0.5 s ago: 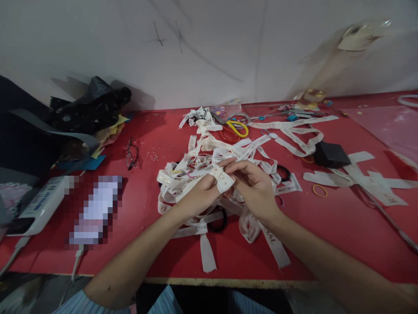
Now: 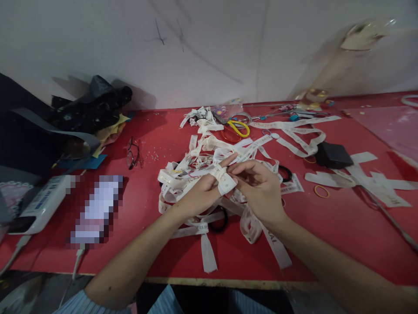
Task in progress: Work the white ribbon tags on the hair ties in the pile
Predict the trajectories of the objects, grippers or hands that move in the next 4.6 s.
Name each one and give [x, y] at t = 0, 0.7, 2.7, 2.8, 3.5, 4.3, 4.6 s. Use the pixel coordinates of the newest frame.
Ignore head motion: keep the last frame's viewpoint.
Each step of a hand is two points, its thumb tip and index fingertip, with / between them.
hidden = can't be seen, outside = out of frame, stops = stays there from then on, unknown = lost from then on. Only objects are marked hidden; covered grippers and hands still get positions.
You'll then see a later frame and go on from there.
white ribbon bow on a hair tie: [223, 179] [220, 181] [213, 173] [212, 173] [218, 183] stops
left hand: [237, 181]/[238, 159] [232, 175]/[241, 163] [221, 166]/[227, 156] [219, 166]/[224, 152] [234, 190]/[242, 162] [235, 197]/[245, 160] [236, 197]/[245, 159]
right hand: [227, 174]/[233, 174] [232, 174]/[243, 178] [228, 193]/[228, 209] [219, 201]/[221, 217] [231, 180]/[223, 176] [229, 184]/[226, 186] [232, 183]/[223, 184]

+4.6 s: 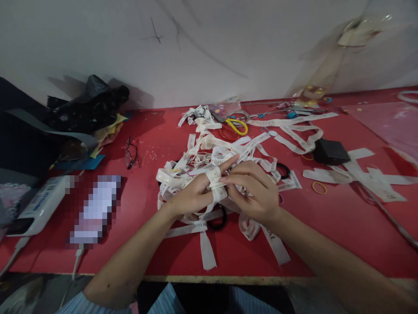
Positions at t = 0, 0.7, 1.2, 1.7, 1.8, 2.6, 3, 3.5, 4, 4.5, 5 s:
white ribbon bow on a hair tie: [217, 184] [218, 185] [219, 185] [218, 186] [218, 187] [209, 176] [209, 175] [206, 173] [206, 172] [201, 169] [196, 168]
left hand: [234, 195]/[242, 156] [234, 198]/[244, 159] [235, 197]/[241, 157] [235, 196]/[241, 159] [234, 196]/[242, 161] [219, 173]/[220, 146] [219, 176]/[224, 155] [212, 162]/[231, 157] [213, 162]/[228, 155] [207, 160]/[218, 144] [202, 157]/[209, 139]
right hand: [229, 181]/[220, 182] [230, 183]/[218, 184] [230, 184]/[224, 183] [232, 186]/[209, 183] [231, 186]/[207, 183] [220, 190]/[215, 193] [214, 189]/[215, 184] [217, 187]/[212, 173] [216, 186]/[213, 171] [217, 189]/[213, 174] [211, 204]/[205, 199]

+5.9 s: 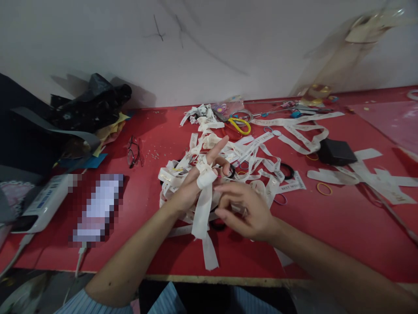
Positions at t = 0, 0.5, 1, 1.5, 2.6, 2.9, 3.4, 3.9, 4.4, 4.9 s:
white ribbon bow on a hair tie: [206, 174] [213, 185] [217, 190] [218, 186] [214, 176] [215, 177] [213, 179] [213, 175] stops
left hand: [217, 169]/[225, 150] [231, 194]/[239, 159] [237, 204]/[246, 155] [239, 199]/[244, 152] [230, 176]/[236, 156] [232, 179]/[239, 155] [229, 177]/[241, 160] [229, 173]/[238, 164] [230, 174]/[239, 170] [217, 178]/[228, 167]
right hand: [215, 212]/[211, 189] [222, 192]/[221, 198] [228, 187]/[220, 184] [231, 186]/[232, 179] [221, 189]/[221, 185] [224, 186]/[224, 181] [217, 196]/[213, 187] [215, 207]/[218, 211] [217, 207]/[219, 210] [229, 183]/[225, 179]

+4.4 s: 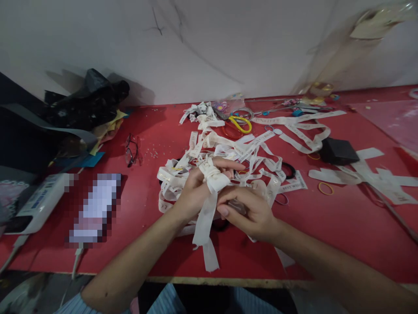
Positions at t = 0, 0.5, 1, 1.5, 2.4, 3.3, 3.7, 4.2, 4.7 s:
left hand: [231, 174]/[241, 170] [217, 178]/[228, 167] [212, 177]/[218, 168] [212, 172]/[218, 163] [214, 177]/[227, 165] [219, 181]/[230, 169] [217, 163]/[224, 145] [221, 168]/[232, 157] [214, 161]/[224, 156]
right hand: [218, 208]/[219, 211] [230, 183]/[226, 179] [229, 179]/[225, 179] [227, 182]/[226, 182] [228, 180]/[227, 179] [230, 183]/[231, 181] [221, 188]/[212, 188] [222, 188]/[214, 178] [218, 196]/[205, 171]

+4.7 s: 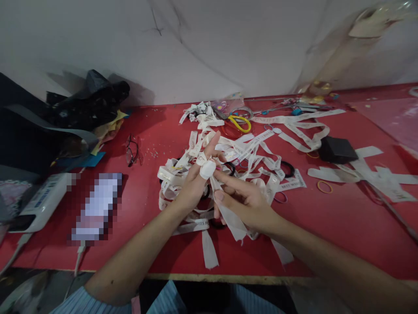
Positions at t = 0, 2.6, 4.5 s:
white ribbon bow on a hair tie: [208, 169] [215, 180] [219, 177]
right hand: [217, 194]/[205, 170] [228, 183]/[223, 181] [219, 183]/[221, 182]

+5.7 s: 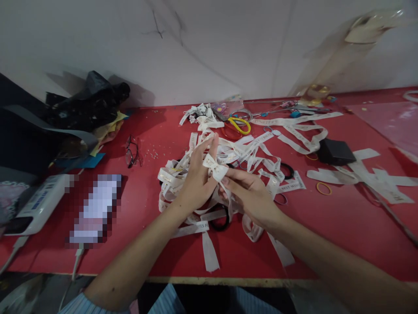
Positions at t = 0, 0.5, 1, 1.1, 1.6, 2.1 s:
left hand: [225, 169]/[223, 139] [224, 167]/[227, 145] [223, 167]/[231, 148] [224, 168]/[230, 149] [225, 169]/[235, 158] [227, 170]/[234, 157]
right hand: [221, 178]/[213, 171] [222, 176]/[218, 170] [227, 173]/[225, 165] [229, 173]/[229, 163] [229, 176]/[229, 177] [233, 171]/[235, 173]

